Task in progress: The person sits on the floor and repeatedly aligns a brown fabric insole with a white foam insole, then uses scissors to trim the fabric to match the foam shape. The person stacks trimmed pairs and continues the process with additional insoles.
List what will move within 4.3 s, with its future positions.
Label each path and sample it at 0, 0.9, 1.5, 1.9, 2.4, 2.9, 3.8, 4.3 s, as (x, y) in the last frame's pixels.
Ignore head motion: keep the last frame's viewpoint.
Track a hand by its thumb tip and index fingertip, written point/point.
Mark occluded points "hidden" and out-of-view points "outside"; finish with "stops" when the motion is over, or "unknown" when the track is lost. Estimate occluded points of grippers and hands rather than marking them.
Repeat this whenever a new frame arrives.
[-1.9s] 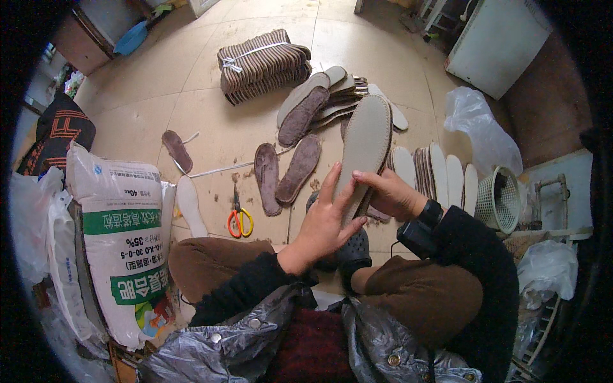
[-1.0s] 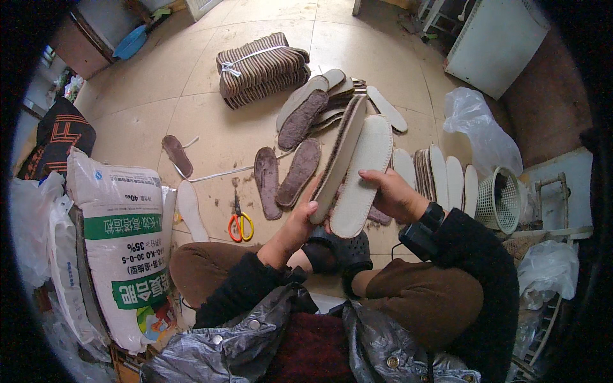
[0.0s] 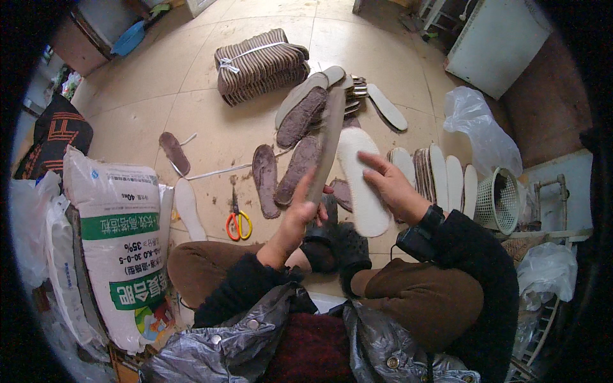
stack of white-backed insoles: (326, 153) (350, 184) (352, 181) (351, 180) (348, 186) (343, 189) (347, 188) (354, 178)
brown furry insole with white backing: (363, 182) (316, 170) (319, 166) (315, 168) (313, 169) (315, 190) (318, 190) (322, 183)
left hand: (313, 202)/(324, 178) (324, 192)/(324, 172) (349, 235)/(345, 214) (351, 254)/(363, 194) (324, 206)/(326, 184) (243, 165)/(246, 161) (302, 170)/(300, 175) (256, 163)/(251, 162)
right hand: (363, 169)/(359, 154) (354, 201)/(344, 196) (357, 201)/(344, 196) (354, 202)/(343, 201) (360, 205)/(342, 199) (353, 207)/(342, 201) (352, 199)/(344, 199) (357, 186)/(344, 187)

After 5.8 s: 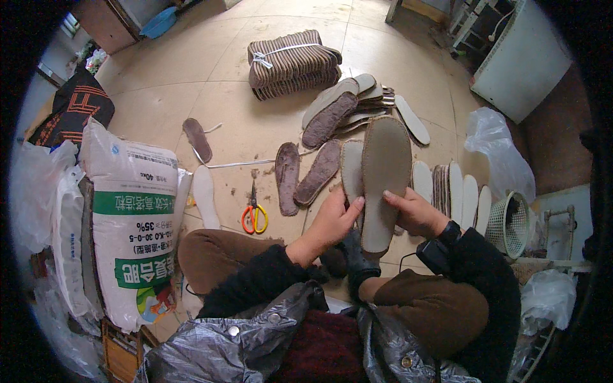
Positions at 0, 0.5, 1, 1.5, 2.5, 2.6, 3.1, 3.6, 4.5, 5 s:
stack of white-backed insoles: (385, 182) (389, 190) (400, 189) (404, 188) (413, 180) (413, 181) (414, 184) (411, 189) (404, 196) (406, 196)
brown furry insole with white backing: (353, 182) (378, 175) (384, 172) (380, 181) (390, 167) (390, 168) (395, 170) (394, 178) (391, 192) (403, 184)
brown furry insole: (318, 172) (318, 172) (318, 172) (318, 172) (318, 172) (318, 172) (318, 172) (325, 168) (374, 172) (383, 181)
left hand: (360, 197)/(357, 181) (372, 208)/(374, 170) (367, 213)/(369, 202) (338, 187)/(334, 196) (350, 202)/(348, 209) (346, 200)/(345, 209) (286, 188)/(277, 184) (311, 199)/(302, 182) (332, 195)/(332, 195) (349, 214)/(346, 214)
right hand: (384, 194)/(371, 193) (389, 186)/(373, 190) (405, 169)/(388, 169) (411, 166)/(394, 164) (424, 157)/(405, 152) (426, 156)/(407, 150) (422, 162)/(409, 159) (419, 168)/(406, 168) (404, 177)/(390, 179) (394, 190)/(387, 180)

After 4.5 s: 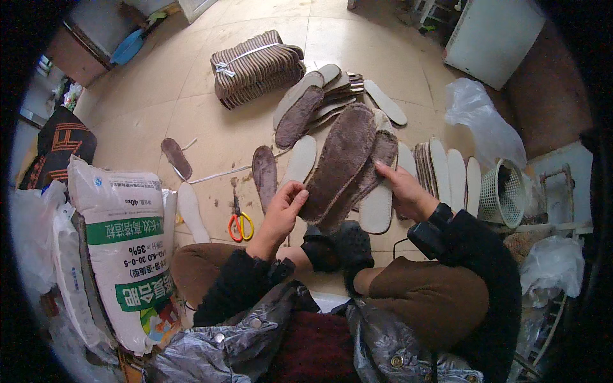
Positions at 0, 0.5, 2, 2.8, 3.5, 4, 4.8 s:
stack of white-backed insoles: (380, 182) (381, 182) (349, 164) (379, 175) (378, 182) stops
brown furry insole with white backing: (366, 180) (377, 170) (363, 187) stops
brown furry insole: (337, 163) (349, 171) (342, 207) (301, 169) (174, 164) stops
left hand: (306, 193)/(306, 193) (327, 209)/(324, 209) (308, 161)/(314, 164) (294, 177)/(295, 180) (268, 193)/(252, 186) (273, 196)/(254, 188) (296, 199)/(286, 179)
right hand: (377, 162)/(364, 166) (367, 178)/(359, 169) (360, 202)/(354, 193) (374, 174)/(369, 170) stops

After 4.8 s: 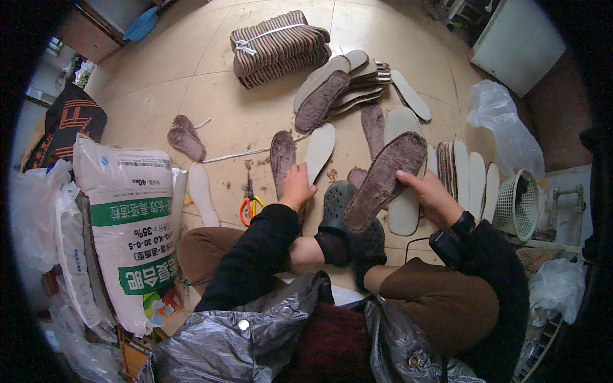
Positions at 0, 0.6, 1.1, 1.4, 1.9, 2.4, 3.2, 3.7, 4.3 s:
stack of white-backed insoles: (404, 182) (410, 181) (421, 178) (424, 179) (411, 177) (404, 184) (405, 189) stops
brown furry insole with white backing: (386, 179) (391, 177) (402, 177) (405, 181) (392, 178) (381, 192) (386, 194) (412, 171) (412, 173)
brown furry insole with white backing: (322, 101) (322, 101) (336, 89) (338, 88) (317, 93) (363, 188) (430, 226) (428, 188) (427, 197)
left hand: (312, 186)/(303, 165) (311, 186)/(301, 169) (318, 118)/(310, 99) (320, 117)/(312, 90) (301, 114)/(303, 106) (326, 181)/(333, 167) (344, 193)/(330, 155) (378, 206)/(395, 173) (395, 205)/(401, 172)
right hand: (398, 173)/(392, 167) (407, 168)/(400, 164) (417, 170)/(411, 168) (420, 174)/(413, 172) (408, 171)/(400, 168) (399, 178)/(388, 174) (401, 182)/(391, 174) (401, 182)/(390, 178) (410, 172)/(396, 172)

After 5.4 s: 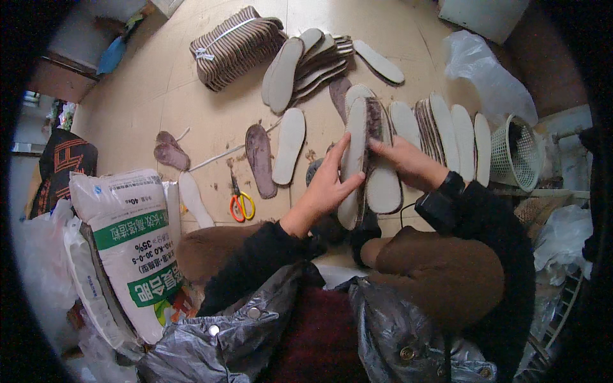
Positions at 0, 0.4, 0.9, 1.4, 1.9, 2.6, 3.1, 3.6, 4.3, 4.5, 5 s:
stack of white-backed insoles: (381, 163) (371, 148) (366, 134) (363, 126) (362, 130) (365, 126) (365, 123) (369, 134) (362, 132) (371, 131) (375, 123)
brown furry insole with white backing: (374, 148) (368, 143) (368, 141) (368, 139) (367, 137) (373, 131) (376, 128) (380, 131) (381, 133) (391, 128) (396, 119)
brown furry insole with white backing: (355, 163) (361, 155) (359, 136) (352, 141) (364, 153) (357, 149) (368, 143) (366, 160) (365, 166) (370, 162) (373, 153)
left hand: (361, 177)/(347, 133) (372, 184)/(348, 136) (360, 146)/(346, 124) (339, 134)/(332, 139) (319, 132)/(315, 129) (352, 147)/(340, 134) (318, 129)/(310, 134) (279, 143)/(274, 129) (315, 129)/(319, 145) (295, 140)/(299, 148) (244, 194)/(236, 192)
right hand: (369, 138)/(360, 145) (363, 169)/(356, 147) (372, 161)/(368, 115) (376, 160)/(368, 113) (372, 163)/(363, 122) (377, 158)/(369, 114) (377, 155)/(371, 116) (376, 169)/(364, 144) (374, 176)/(360, 156) (377, 170)/(366, 155) (378, 156)/(369, 144)

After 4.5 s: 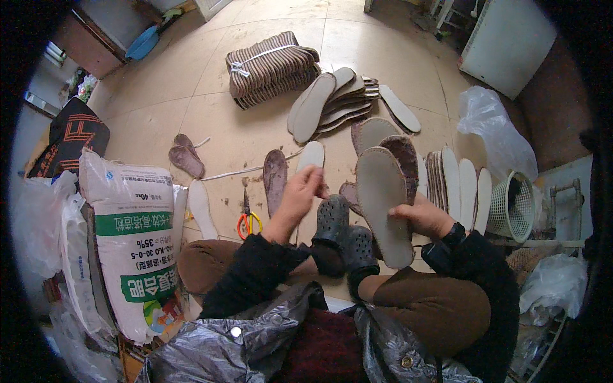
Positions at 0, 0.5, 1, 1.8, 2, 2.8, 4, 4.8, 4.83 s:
stack of white-backed insoles: (390, 177) (395, 170) (406, 170) (395, 169) (393, 170) (382, 172) (400, 169) (394, 171) (394, 172)
brown furry insole with white backing: (408, 177) (414, 169) (426, 170) (414, 170) (413, 172) (394, 178) (416, 166) (401, 178) (399, 182)
brown furry insole with white backing: (385, 205) (389, 197) (398, 192) (388, 197) (387, 199) (379, 197) (392, 189) (368, 191) (363, 189)
scissors with orange and yellow handles: (248, 216) (247, 209) (247, 213) (349, 185) (352, 186) (329, 167) (257, 192) (265, 208) (265, 208)
left hand: (318, 173)/(319, 181) (252, 213)/(244, 210) (252, 224)/(246, 224) (348, 202)/(353, 172) (356, 199)/(356, 176) (313, 181)/(313, 161) (260, 199)/(252, 196) (351, 181)/(354, 176) (342, 178)/(347, 174)
right hand: (390, 213)/(381, 197) (393, 201)/(385, 188) (403, 195)/(392, 184) (393, 201)/(382, 186) (393, 205)/(382, 189) (387, 210)/(376, 184) (398, 190)/(389, 180) (397, 184)/(380, 182) (400, 180)/(380, 181)

